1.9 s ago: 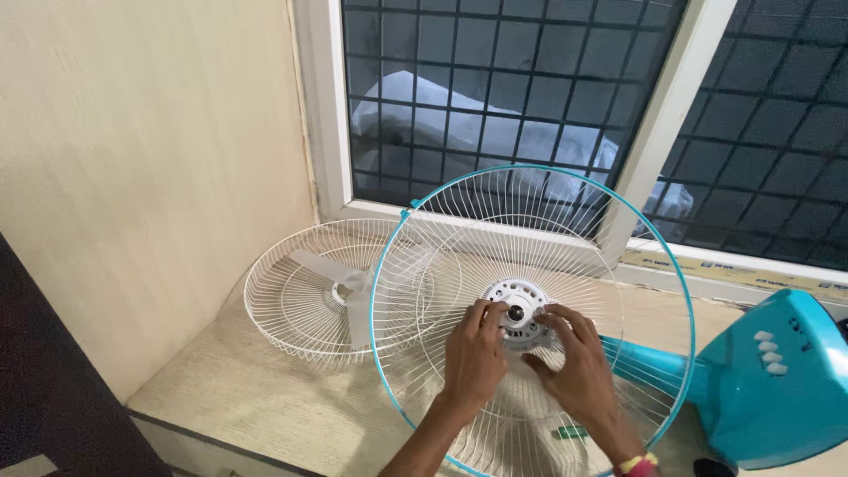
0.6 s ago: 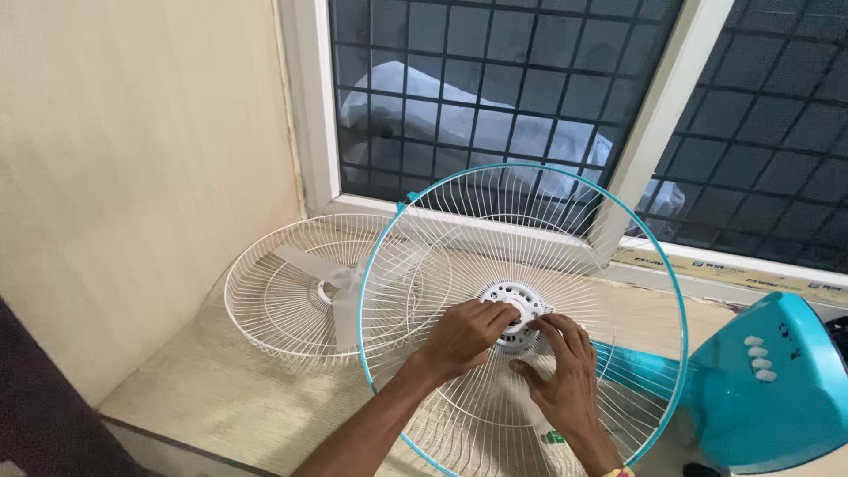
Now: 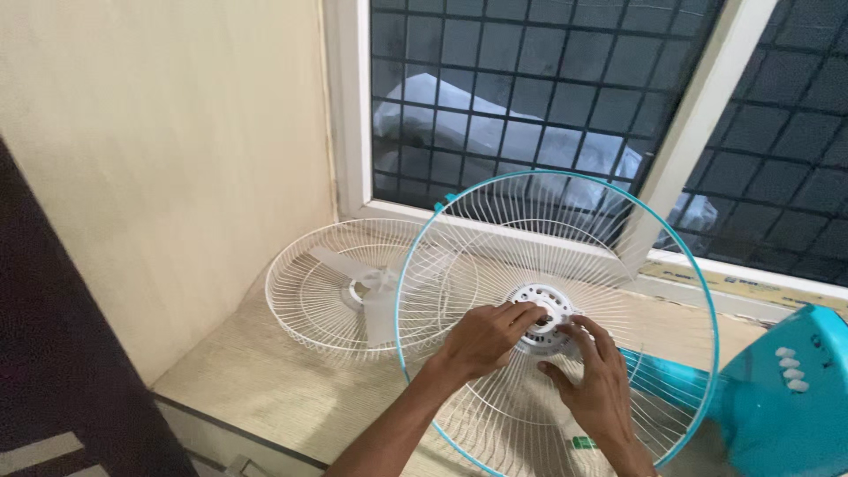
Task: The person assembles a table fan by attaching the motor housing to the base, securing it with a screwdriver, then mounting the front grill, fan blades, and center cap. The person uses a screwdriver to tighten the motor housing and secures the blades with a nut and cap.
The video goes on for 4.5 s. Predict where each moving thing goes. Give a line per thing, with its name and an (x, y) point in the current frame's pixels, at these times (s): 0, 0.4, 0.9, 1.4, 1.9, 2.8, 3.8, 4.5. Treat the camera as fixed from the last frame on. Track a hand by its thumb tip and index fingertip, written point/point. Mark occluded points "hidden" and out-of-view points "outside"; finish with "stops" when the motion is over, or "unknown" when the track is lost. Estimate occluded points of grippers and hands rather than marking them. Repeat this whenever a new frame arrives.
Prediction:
translucent three-blade fan propeller: (383, 281) (383, 281) (375, 278) (344, 164) (515, 240) (581, 325) (553, 319) (552, 307)
left hand: (507, 340)/(534, 313) (380, 296)/(362, 281) (374, 299)/(368, 310) (324, 232)/(325, 224) (443, 310)/(460, 312) (472, 333)/(469, 322) (477, 311)/(453, 292) (547, 339)/(547, 309)
right hand: (541, 368)/(567, 325) (543, 356)/(574, 314) (550, 354)/(578, 316) (561, 339)/(587, 308) (703, 310)/(672, 304) (590, 327)/(605, 315) (567, 321)/(576, 316) (558, 316)/(595, 306)

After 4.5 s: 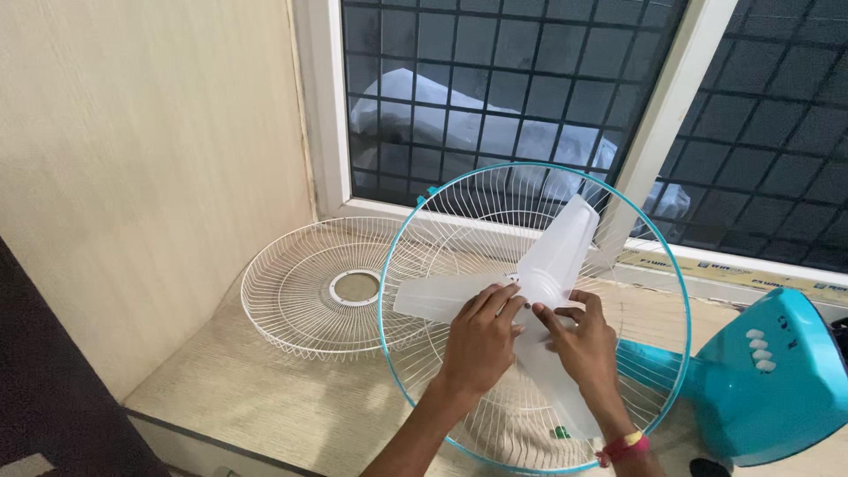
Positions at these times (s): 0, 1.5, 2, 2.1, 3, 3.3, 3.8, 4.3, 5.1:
left hand: (526, 331)/(524, 301) (524, 303)/(525, 306) (521, 306)/(527, 300) (524, 306)/(526, 302) (517, 306)/(530, 302) (524, 310)/(529, 305) (514, 310)/(528, 301) stops
right hand: (536, 308)/(572, 297) (574, 331)/(582, 327) (547, 278)/(543, 240) (538, 275)/(521, 239) (538, 357)/(556, 359) (561, 293)/(564, 279) (554, 308)/(562, 284) (534, 340)/(550, 329) (564, 311)/(578, 266)

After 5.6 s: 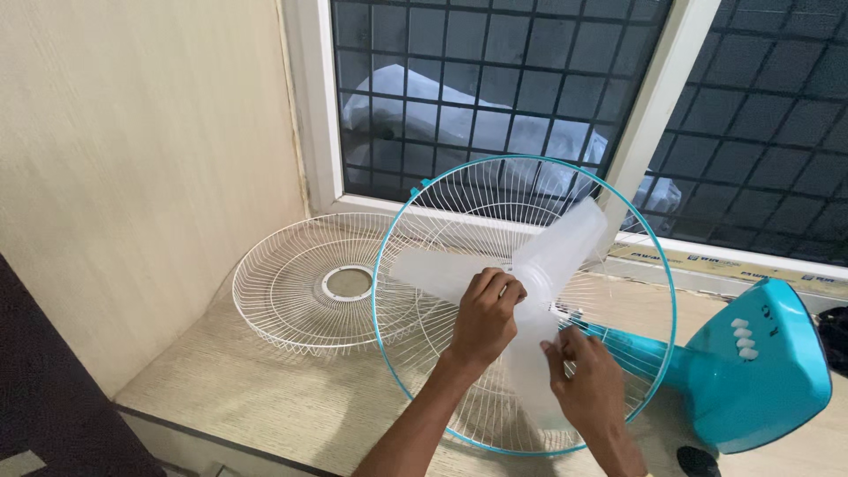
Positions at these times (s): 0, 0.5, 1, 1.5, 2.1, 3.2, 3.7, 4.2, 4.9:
black round blade cap: (697, 462) (691, 459) (688, 457) (622, 350) (513, 287) stops
left hand: (513, 294)/(520, 293) (519, 296)/(519, 277) (518, 306)/(513, 289) (516, 308)/(507, 285) (511, 307)/(502, 272) (518, 312)/(508, 274) (518, 304)/(509, 279) (510, 305)/(517, 277) (532, 301)/(513, 282)
right hand: (544, 345)/(557, 350) (658, 390)/(670, 392) (668, 449)/(675, 432) (617, 368)/(640, 341) (516, 303)/(531, 270) (513, 302)/(539, 261) (527, 304)/(542, 245) (560, 279)/(561, 231) (558, 282)/(550, 259)

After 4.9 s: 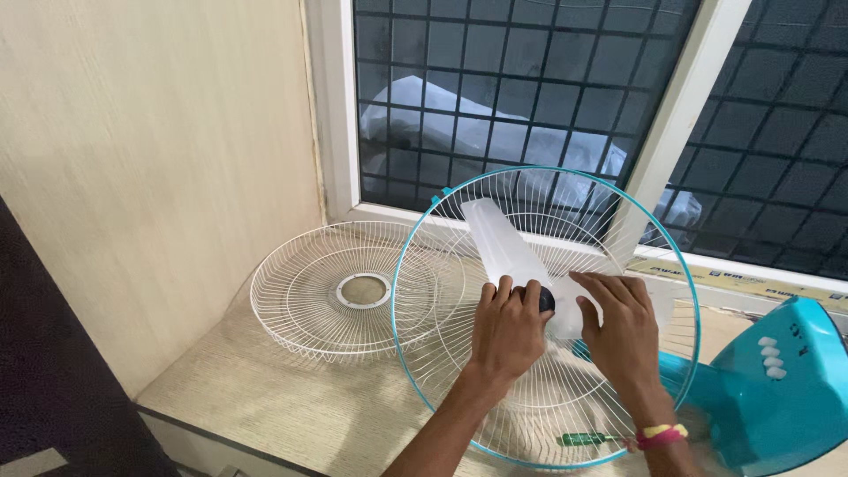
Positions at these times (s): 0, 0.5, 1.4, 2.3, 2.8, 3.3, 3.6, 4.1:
left hand: (553, 315)/(534, 295) (557, 301)/(529, 297) (557, 297)/(528, 306) stops
right hand: (581, 297)/(573, 273) (571, 346)/(582, 342) (591, 310)/(592, 287) (582, 308)/(590, 305) (595, 319)/(600, 317) (539, 379)/(533, 380) (565, 340)/(568, 345) (576, 329)/(596, 287)

